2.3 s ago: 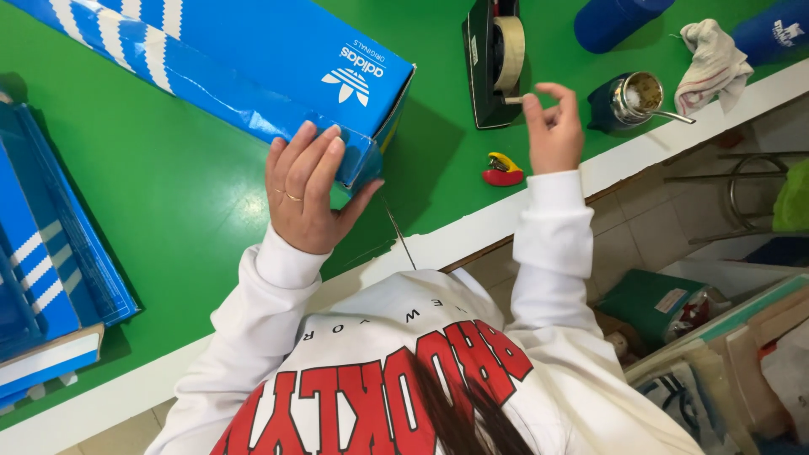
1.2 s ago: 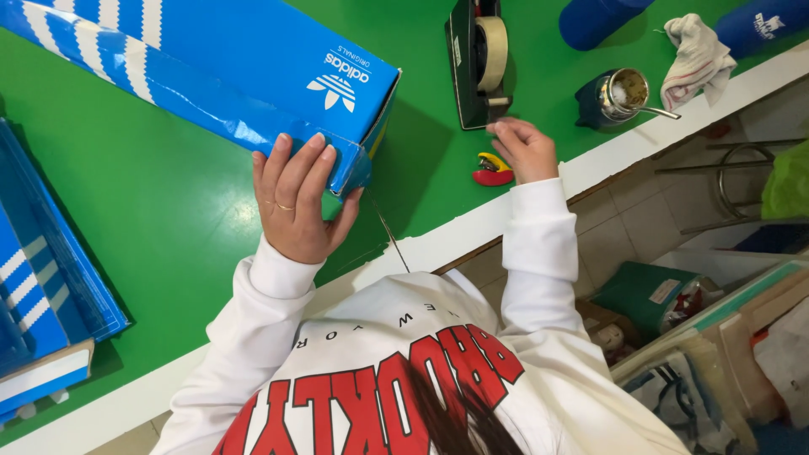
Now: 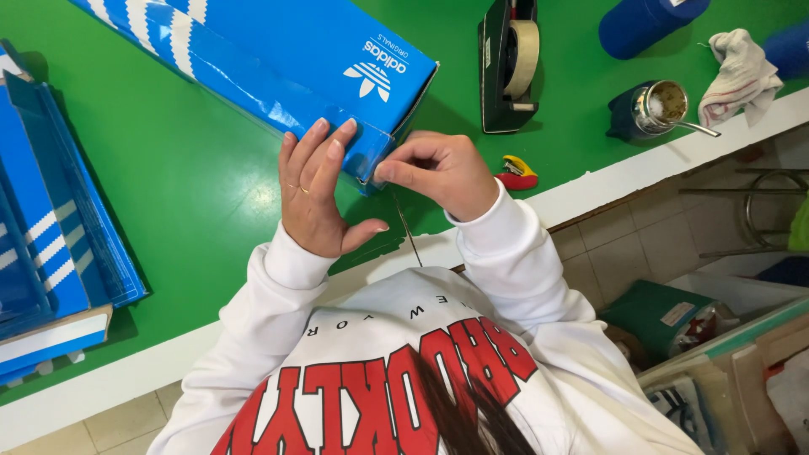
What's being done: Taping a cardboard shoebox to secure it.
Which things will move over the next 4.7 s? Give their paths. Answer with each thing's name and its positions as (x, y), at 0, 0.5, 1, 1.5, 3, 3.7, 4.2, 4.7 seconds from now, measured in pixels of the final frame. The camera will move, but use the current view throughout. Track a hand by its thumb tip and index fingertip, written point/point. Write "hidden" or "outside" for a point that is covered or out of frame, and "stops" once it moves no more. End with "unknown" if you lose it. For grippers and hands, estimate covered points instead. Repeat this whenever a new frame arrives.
blue Adidas shoebox: (272, 66) (264, 58) (263, 60) (261, 56) (239, 41) stops
strip of clear tape: hidden hidden hidden hidden (511, 128) (507, 110) (386, 153) (384, 155)
left hand: (389, 222)/(335, 144) (403, 231)/(374, 164) (406, 228)/(370, 155) (401, 202)/(369, 151) (379, 175)/(371, 165) (381, 177)/(366, 155) (402, 223)/(371, 159) (415, 228)/(382, 144)
right hand: (388, 171)/(385, 171) (381, 169)/(385, 173) (380, 172)/(383, 179) (382, 189)/(392, 191) (529, 134)/(517, 131) (530, 107)/(520, 111) (399, 156)/(393, 164) (391, 153)/(389, 166)

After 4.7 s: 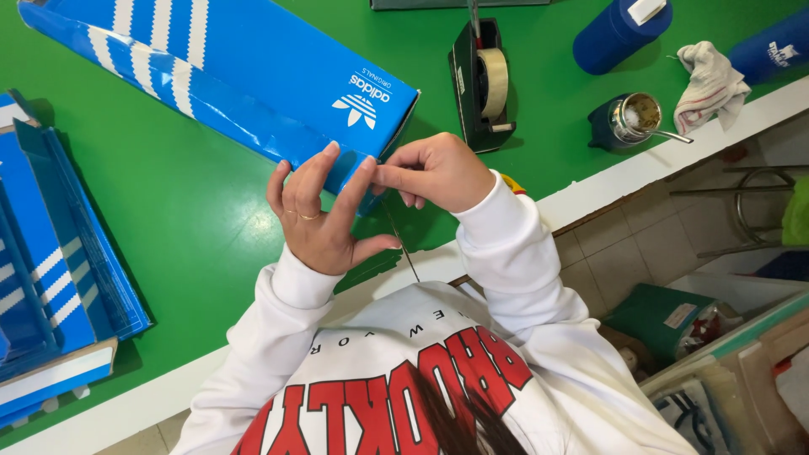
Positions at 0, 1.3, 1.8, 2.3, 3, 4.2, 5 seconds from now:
blue Adidas shoebox: (234, 78) (171, 68) (177, 69) (169, 55) (202, 115) stops
black tape dispenser: (483, 86) (483, 86) (483, 86) (484, 100) (409, 104) (414, 108) (403, 115)
strip of clear tape: hidden hidden hidden hidden hidden (458, 176) (411, 290)
left hand: (404, 242)/(368, 164) (373, 178)/(365, 190) (355, 199)/(363, 173) (278, 195)/(285, 151) (430, 168)/(420, 139) (427, 154)/(418, 147) (386, 274)/(393, 281)
right hand: (377, 172)/(377, 184) (383, 227)/(392, 234) (416, 209)/(423, 220) (472, 141)/(509, 118) (448, 124)/(446, 129) (468, 187)/(476, 192) (442, 292)/(447, 300)

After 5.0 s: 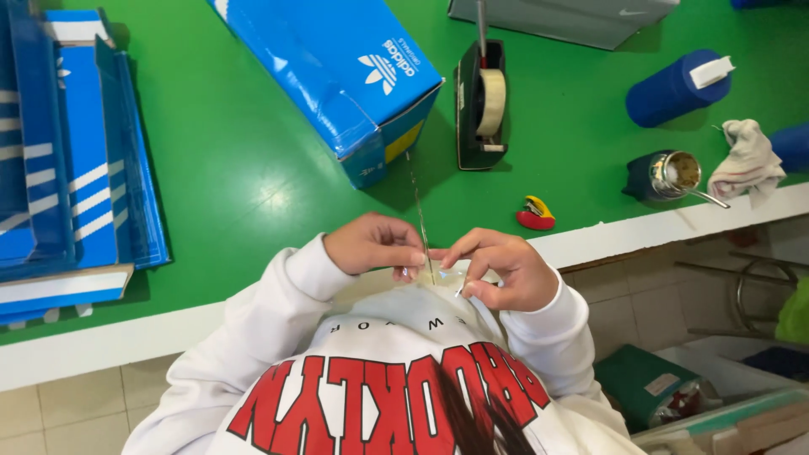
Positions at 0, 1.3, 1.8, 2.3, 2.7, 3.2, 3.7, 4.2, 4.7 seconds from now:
blue Adidas shoebox: (341, 66) (355, 57) (341, 27) (343, 35) (347, 44) (348, 53) (344, 50) (328, 35) outside
strip of clear tape: (440, 278) (359, 130) (378, 145) (376, 165) hidden hidden hidden hidden hidden
left hand: (417, 258)/(420, 267) (340, 105)/(346, 38) (374, 193)/(383, 110) (389, 191)/(381, 127) (382, 160)/(384, 130) (385, 148)/(381, 123) (379, 135)/(373, 119) (375, 151)/(352, 101) (350, 143)/(346, 104)
right hand: (472, 286)/(476, 295) (378, 153)/(384, 170) (384, 164)/(388, 176) (380, 181)/(380, 188) (379, 187)/(382, 199) (393, 191)/(411, 208) (401, 194)/(415, 214) (414, 185)/(426, 210) (425, 95)/(423, 48)

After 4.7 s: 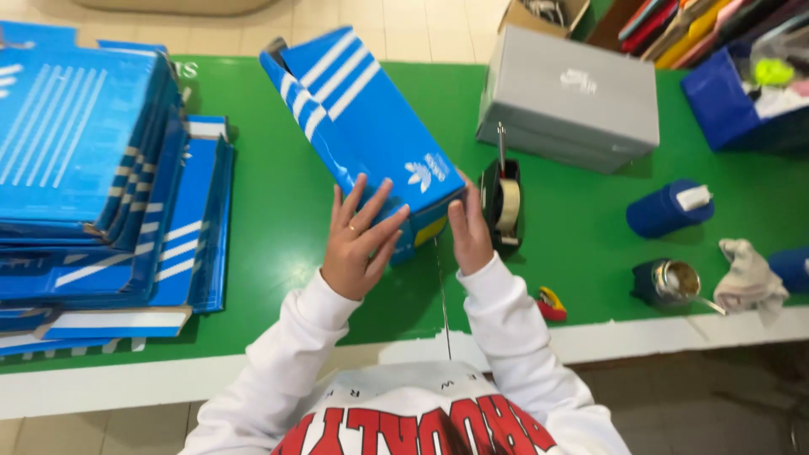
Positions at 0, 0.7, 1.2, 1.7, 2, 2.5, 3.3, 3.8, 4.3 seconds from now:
blue Adidas shoebox: (364, 136) (348, 152) (348, 170) (353, 175) (352, 174) (365, 155) (379, 147) (376, 140) (371, 139)
left hand: (396, 234)/(398, 205) (395, 298)/(373, 260) (446, 312)/(426, 226) (433, 337)/(420, 237) (433, 333)/(420, 237) (452, 255)/(430, 224) (399, 263)/(407, 206) (414, 259)/(394, 205) (405, 228)/(396, 224)
right hand: (456, 204)/(456, 172) (428, 240)/(440, 200) (436, 242)/(451, 208) (443, 301)/(422, 286) (438, 317)/(452, 300) (443, 255)/(456, 244) (407, 247)/(425, 245) (411, 239)/(428, 236) (413, 239)/(427, 232)

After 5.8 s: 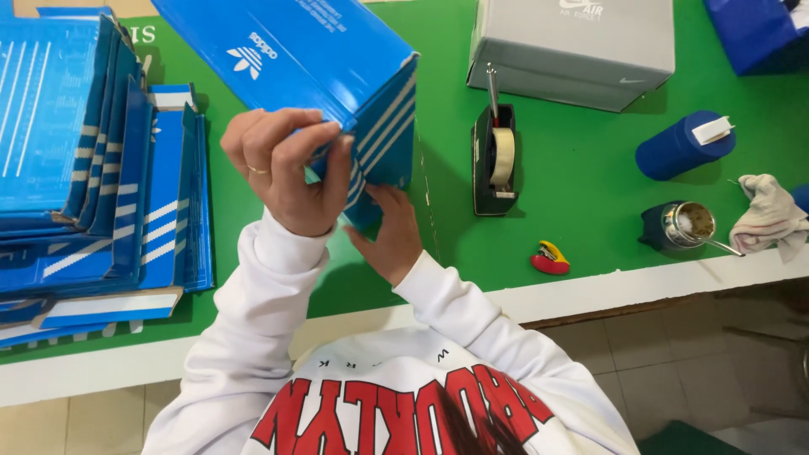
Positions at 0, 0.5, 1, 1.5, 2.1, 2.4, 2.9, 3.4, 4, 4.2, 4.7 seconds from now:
blue Adidas shoebox: (316, 82) (312, 69) (320, 112) (301, 174) (304, 177) (309, 193) (327, 204) (320, 192) (324, 185) (327, 211) (312, 201)
left hand: (350, 134)/(330, 128) (353, 139)/(331, 79) (311, 214)/(222, 132) (241, 247)/(237, 265) (303, 293)/(299, 272) (304, 302)/(291, 291) (318, 300)/(273, 312) (244, 315)/(165, 246) (264, 244)/(155, 220) (249, 244)/(145, 221) (373, 296)/(278, 243)
right hand: (345, 232)/(372, 186) (367, 196)/(396, 159) (427, 216)/(400, 161) (327, 217)/(292, 178) (344, 274)/(324, 263) (367, 273)/(360, 258) (382, 287)/(377, 242) (342, 258)/(345, 220) (316, 173)/(309, 110) (382, 273)/(310, 171) (349, 191)/(340, 125)

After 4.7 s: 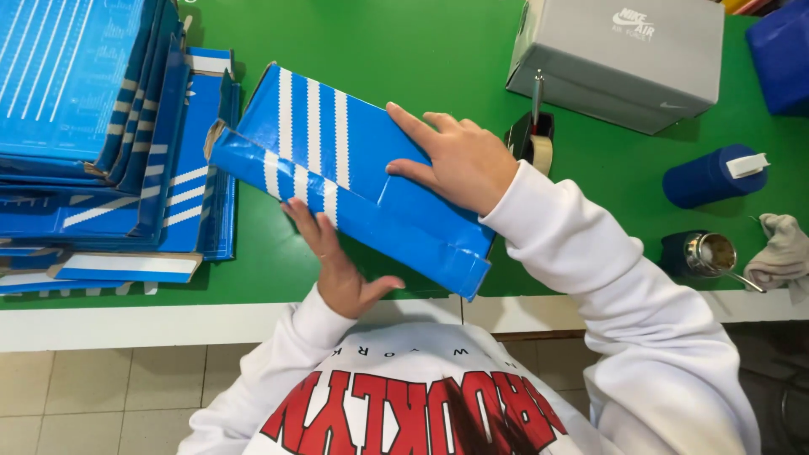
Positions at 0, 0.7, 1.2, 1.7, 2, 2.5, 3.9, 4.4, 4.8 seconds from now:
blue Adidas shoebox: (354, 177) (327, 157) (350, 104) (351, 97) (367, 85) (368, 79) (372, 86) (380, 80) (401, 73)
left hand: (398, 283)/(314, 215) (435, 304)/(364, 234) (379, 243)/(343, 213) (412, 222)/(345, 132) (418, 197)/(402, 162) (418, 194)/(397, 173) (422, 184)/(423, 169) (410, 175)/(409, 168) (419, 162)/(425, 157)
right hand: (392, 173)/(394, 103) (371, 193)/(371, 143) (391, 231)/(456, 146) (391, 245)/(472, 157) (397, 219)/(476, 152) (419, 195)/(441, 183) (390, 225)/(489, 145) (557, 197)/(573, 182) (535, 202)/(530, 204)

